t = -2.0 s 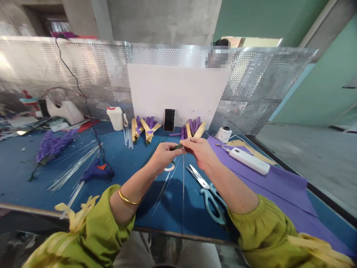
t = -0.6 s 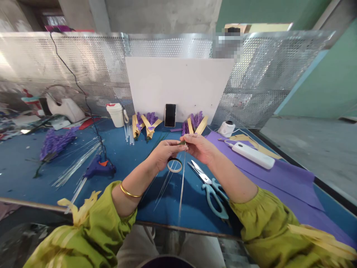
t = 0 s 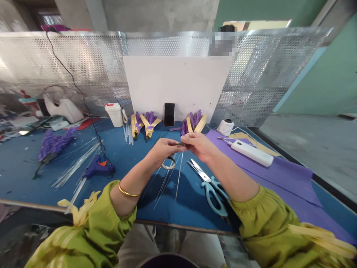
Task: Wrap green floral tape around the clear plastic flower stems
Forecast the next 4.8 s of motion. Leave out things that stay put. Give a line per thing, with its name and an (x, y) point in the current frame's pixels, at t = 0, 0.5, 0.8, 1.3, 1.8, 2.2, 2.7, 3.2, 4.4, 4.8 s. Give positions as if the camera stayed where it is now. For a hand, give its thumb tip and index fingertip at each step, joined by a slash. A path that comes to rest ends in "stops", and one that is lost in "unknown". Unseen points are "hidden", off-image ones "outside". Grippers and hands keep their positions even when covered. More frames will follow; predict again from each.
roll of green floral tape: (168, 162) (174, 165) (176, 168) (172, 166) (166, 165) (168, 165) stops
clear plastic flower stem: (180, 170) (180, 182) (177, 191) (175, 189) (173, 169) (177, 170) (179, 170) (172, 170) (177, 171) (176, 167)
right hand: (179, 137)/(186, 142) (184, 135)/(181, 138) (185, 136)/(184, 141) (181, 138)/(187, 143) (180, 143)/(190, 149) (185, 134)/(186, 146) (180, 140)/(185, 145) (181, 143)/(191, 150) (180, 142)/(190, 150) (188, 129)/(187, 144)

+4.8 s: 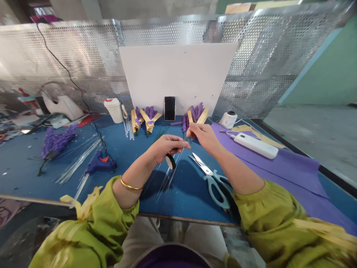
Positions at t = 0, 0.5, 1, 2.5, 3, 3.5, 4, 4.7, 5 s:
clear plastic flower stem: (177, 162) (179, 166) (173, 165) (180, 170) (179, 172) (178, 169) stops
right hand: (189, 123)/(189, 138) (182, 135)/(188, 139) (181, 134)/(193, 142) (179, 137)/(181, 142) (181, 130)/(176, 137) (177, 137)/(181, 142) (180, 131)/(179, 139) (176, 137)/(187, 143) (179, 133)/(178, 139)

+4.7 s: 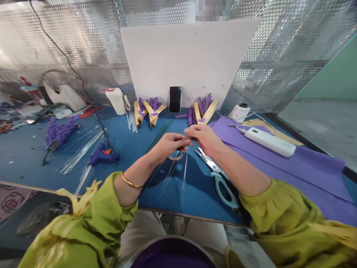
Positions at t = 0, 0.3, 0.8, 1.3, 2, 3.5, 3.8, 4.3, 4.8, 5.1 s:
clear plastic flower stem: (185, 165) (186, 164) (187, 164) (186, 159) (182, 164) (182, 164) (182, 162) (182, 156) stops
right hand: (183, 130)/(194, 137) (186, 126)/(185, 133) (185, 131)/(190, 137) (183, 129)/(194, 135) (185, 130)/(186, 137) (185, 130)/(193, 138) (185, 129)/(194, 136) (186, 129)/(189, 135) (184, 129)/(193, 136) (185, 128)/(183, 131)

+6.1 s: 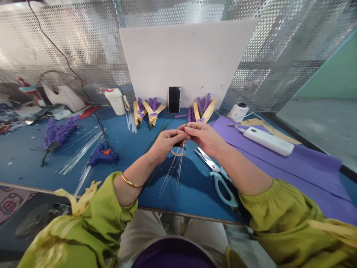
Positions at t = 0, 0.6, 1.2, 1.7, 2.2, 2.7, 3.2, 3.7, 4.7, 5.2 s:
clear plastic flower stem: (182, 155) (183, 151) (182, 152) (182, 151) (183, 149) (186, 144) (186, 143) (185, 144) (185, 144) (188, 147)
left hand: (188, 134)/(187, 141) (192, 137)/(188, 144) (191, 136)/(189, 142) (190, 138)/(188, 143) (189, 136)/(189, 141) (191, 139)/(191, 145) stops
right hand: (184, 127)/(184, 130) (183, 128)/(193, 136) (184, 128)/(187, 135) (184, 128)/(194, 135) (185, 126)/(185, 131) (186, 127)/(190, 134) (185, 126)/(196, 134) (185, 124)/(196, 134) (183, 128)/(191, 135) (183, 130)/(187, 136)

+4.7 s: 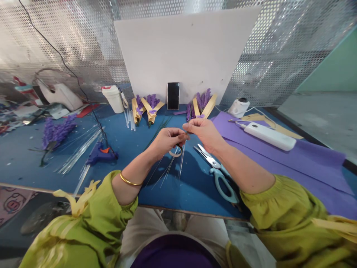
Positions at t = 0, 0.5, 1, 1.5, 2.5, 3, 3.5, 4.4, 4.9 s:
right hand: (182, 124)/(191, 132) (182, 127)/(187, 133) (181, 129)/(191, 134) (184, 127)/(185, 132) (183, 127)/(184, 132) (182, 128)/(190, 132) (182, 128)/(181, 132) (180, 128)/(192, 134) (183, 129)/(186, 134)

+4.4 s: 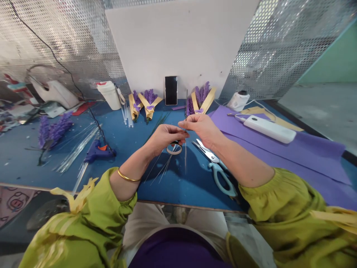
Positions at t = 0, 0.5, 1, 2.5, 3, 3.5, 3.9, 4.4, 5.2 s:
clear plastic flower stem: (186, 134) (185, 134) (185, 133) (185, 130) (184, 128) (185, 130) (183, 127) stops
right hand: (177, 123)/(190, 128) (180, 124)/(184, 129) (177, 126)/(189, 130) (176, 124)/(187, 129) (180, 125)/(185, 129) (177, 125)/(189, 129) (180, 125)/(181, 126) (177, 128)/(188, 131) (180, 124)/(184, 128)

